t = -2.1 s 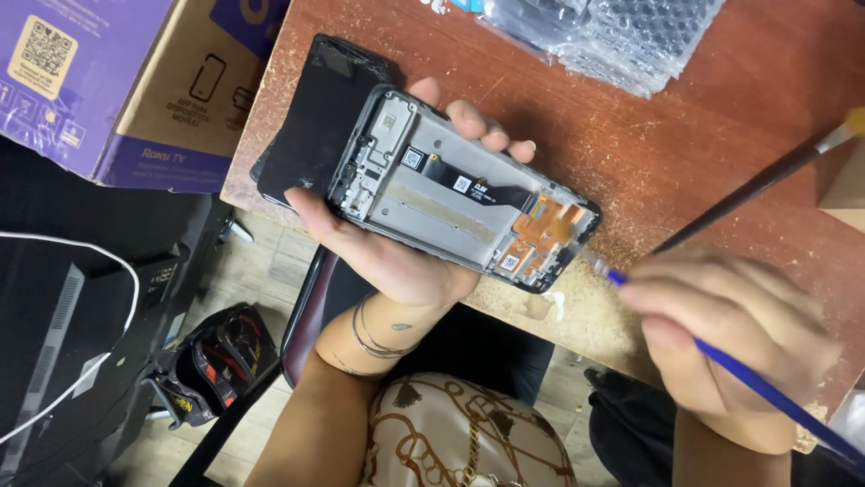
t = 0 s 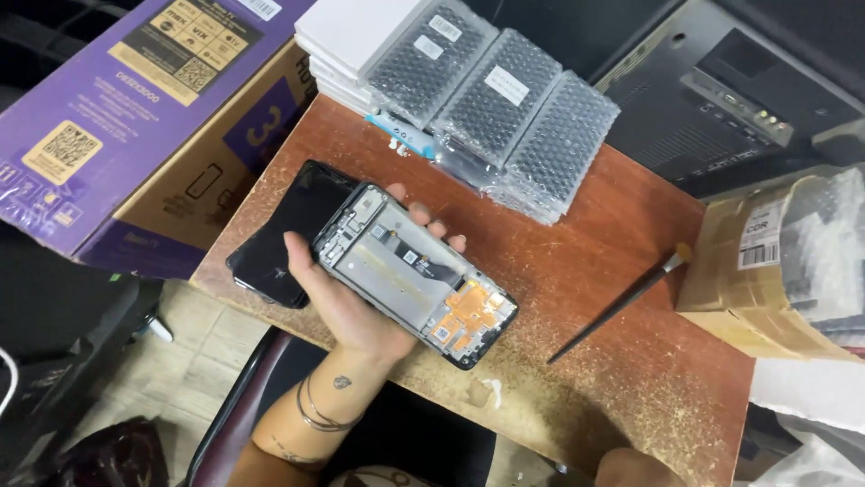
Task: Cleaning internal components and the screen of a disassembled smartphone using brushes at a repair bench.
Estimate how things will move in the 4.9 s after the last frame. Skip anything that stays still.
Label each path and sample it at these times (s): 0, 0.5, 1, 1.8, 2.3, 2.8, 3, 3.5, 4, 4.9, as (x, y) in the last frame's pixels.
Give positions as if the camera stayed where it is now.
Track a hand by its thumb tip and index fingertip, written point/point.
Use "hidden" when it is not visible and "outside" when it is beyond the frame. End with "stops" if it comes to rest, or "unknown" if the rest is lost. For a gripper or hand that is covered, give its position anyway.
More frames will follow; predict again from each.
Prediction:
cracked smartphone screen assembly with exposed internals: (414, 276) (423, 279) (420, 297) (427, 313) (434, 292) (432, 288) (430, 287) (440, 294) (459, 278) (481, 285)
blue-handled paintbrush: hidden hidden (612, 424) (631, 396) (589, 419) (604, 415) (572, 446) (578, 387) (534, 395) (569, 395)
left hand: (287, 236)/(398, 197) (301, 237)/(414, 201) (309, 321)/(422, 238) (323, 361)/(437, 264) (314, 272)/(430, 226) (311, 277)/(426, 226) (306, 275)/(422, 223) (321, 250)/(418, 204) (462, 264)/(469, 211) (458, 257)/(540, 271)

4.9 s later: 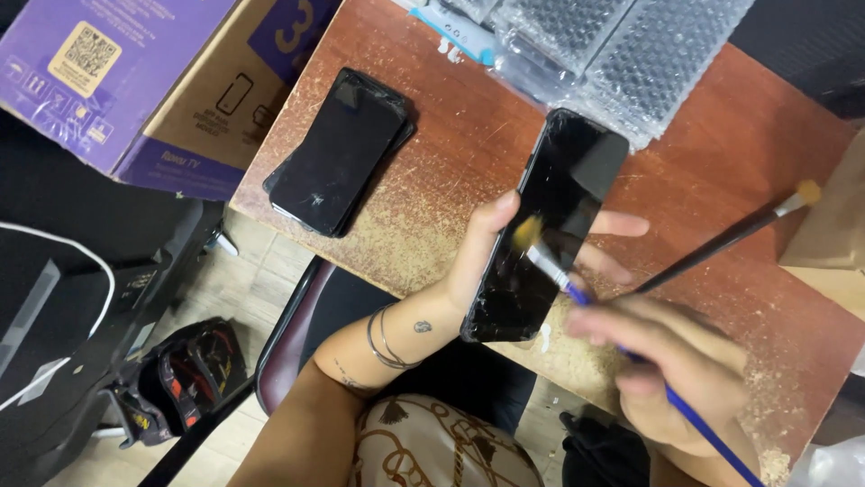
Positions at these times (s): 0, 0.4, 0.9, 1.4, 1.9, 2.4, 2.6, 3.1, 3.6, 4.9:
cracked smartphone screen assembly with exposed internals: (545, 226) (538, 222) (541, 223) (551, 228) (548, 224) (525, 226) (525, 227) (521, 218) (507, 220) (477, 201)
blue-handled paintbrush: (651, 376) (630, 401) (632, 409) (634, 393) (589, 390) (554, 376) (551, 372) (575, 416) (597, 383) (574, 366)
left hand: (518, 190)/(625, 212) (512, 195)/(615, 186) (517, 196)/(620, 208) (522, 205)/(622, 212) (525, 211)/(618, 214) (516, 215)/(563, 165) (518, 215)/(561, 165) (497, 203)/(575, 157) (498, 227)/(537, 157) (503, 301)/(450, 140)
right hand: (629, 384)/(579, 323) (634, 421)/(547, 383) (632, 430)/(560, 385) (549, 388)/(550, 369) (546, 351)/(550, 342) (514, 336)/(535, 348) (510, 337)/(535, 349) (518, 400)/(543, 385) (546, 349)/(552, 336) (529, 331)/(551, 314)

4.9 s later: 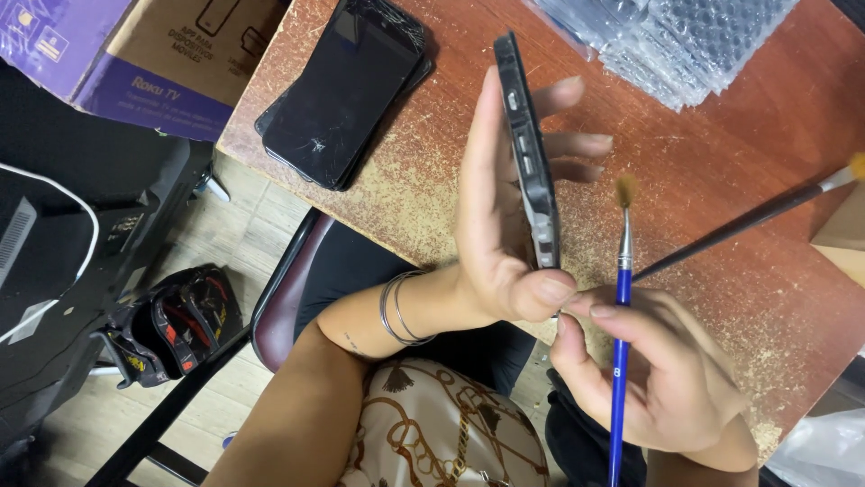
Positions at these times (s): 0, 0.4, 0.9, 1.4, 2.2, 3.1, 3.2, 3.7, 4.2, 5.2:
cracked smartphone screen assembly with exposed internals: (530, 162) (542, 165) (528, 164) (519, 164) (509, 157) (528, 171) (524, 169) (495, 148) (518, 158) (594, 266)
blue-handled paintbrush: (620, 360) (619, 357) (628, 349) (630, 342) (626, 352) (633, 339) (634, 340) (677, 426) (645, 437) (718, 382)
left hand: (558, 291)/(495, 81) (575, 296)/(499, 86) (564, 291)/(488, 86) (562, 294)/(479, 87) (555, 285)/(471, 80) (580, 309)/(469, 94) (578, 306)/(468, 91) (459, 155)/(564, 71) (470, 158)/(611, 93) (559, 243)/(642, 288)
right hand: (565, 315)/(598, 301) (569, 315)/(597, 298) (564, 322)/(601, 290) (558, 316)/(597, 292) (559, 324)/(597, 309) (572, 310)/(606, 285) (572, 312)/(605, 287) (591, 406)/(606, 382) (654, 477)/(590, 425) (685, 359)/(672, 300)

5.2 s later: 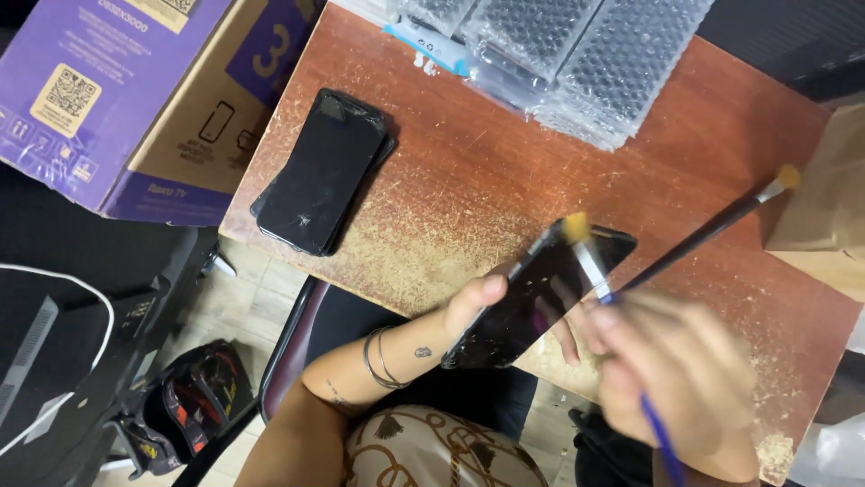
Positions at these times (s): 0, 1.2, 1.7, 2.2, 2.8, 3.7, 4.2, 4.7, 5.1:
cracked smartphone screen assembly with exposed internals: (538, 295) (522, 311) (521, 312) (520, 316) (555, 282) (533, 312) (519, 310) stops
blue-handled paintbrush: (638, 379) (750, 448) (749, 439) (812, 440) (750, 364) (797, 364) (713, 369) (754, 373) (736, 369)
left hand: (503, 279)/(584, 309) (490, 359)/(585, 260) (493, 354)/(588, 262) (487, 339)/(581, 322) (556, 341)/(527, 218) (477, 271)/(600, 281) (461, 271)/(581, 308) (462, 271)/(585, 283) (463, 271)/(582, 282)
right hand: (608, 362)/(595, 315) (724, 444)/(665, 381) (725, 442)/(659, 376) (791, 437)/(709, 376) (654, 373)/(682, 301) (763, 338)/(705, 267) (671, 347)/(619, 316) (719, 334)/(660, 320) (694, 334)/(646, 313)

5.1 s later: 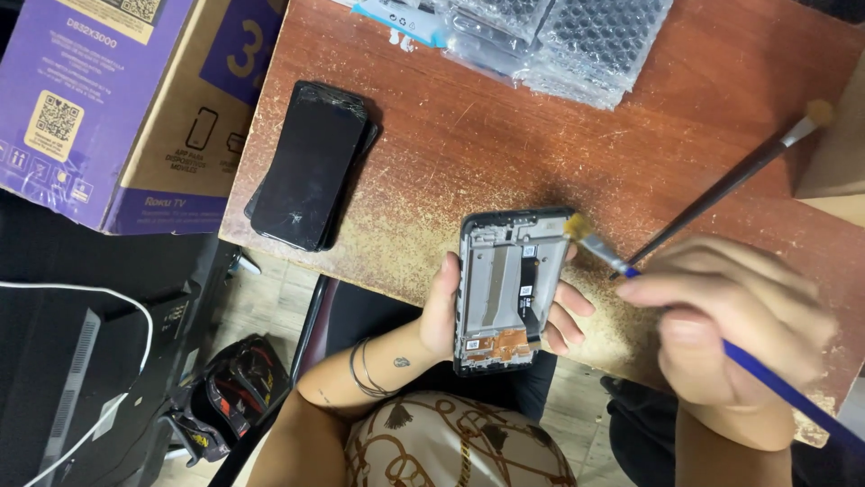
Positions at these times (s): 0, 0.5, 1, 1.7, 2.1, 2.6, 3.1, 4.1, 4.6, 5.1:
cracked smartphone screen assembly with exposed internals: (511, 289) (501, 278) (495, 240) (465, 209) (454, 208) (446, 207) (419, 208) (422, 220) (421, 212) (413, 208)
blue-handled paintbrush: (724, 346) (733, 342) (701, 362) (645, 386) (657, 369) (654, 376) (630, 391) (549, 354) (518, 357) (525, 360)
left hand: (445, 257)/(575, 257) (434, 249)/(568, 252) (419, 215)/(564, 187) (387, 193)/(527, 144) (377, 194)/(515, 140) (368, 198)/(501, 136) (338, 213)/(467, 130) (360, 212)/(457, 168) (366, 195)/(461, 165) (356, 197)/(454, 161)
right hand: (674, 313)/(631, 289) (679, 310)/(633, 293) (617, 324)/(587, 290) (562, 373)/(536, 346) (575, 348)/(554, 319) (564, 352)/(550, 334) (553, 361)/(544, 341) (513, 315)/(493, 303) (471, 319)/(459, 316) (492, 317)/(477, 325)

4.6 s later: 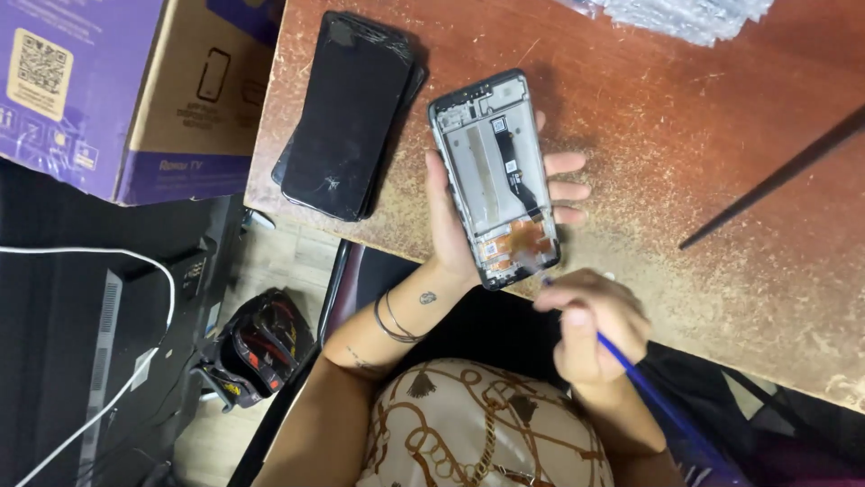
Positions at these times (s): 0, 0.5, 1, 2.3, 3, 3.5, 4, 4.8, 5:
cracked smartphone screen assembly with exposed internals: (495, 179) (485, 173) (482, 166) (502, 176) (517, 176) (501, 187) (524, 215) (652, 210) (659, 204)
blue-handled paintbrush: (619, 357) (617, 352) (615, 358) hidden hidden hidden (679, 206) (767, 144) (767, 144)
left hand: (430, 158)/(546, 121) (418, 160)/(537, 116) (411, 157)/(535, 109) (427, 149)/(544, 109) (443, 147)/(563, 113) (427, 155)/(556, 116) (460, 230)/(595, 168) (587, 254)/(580, 142) (578, 246)/(581, 153)
right hand: (564, 312)/(539, 302) (588, 310)/(557, 312) (589, 318)/(556, 321) unknown

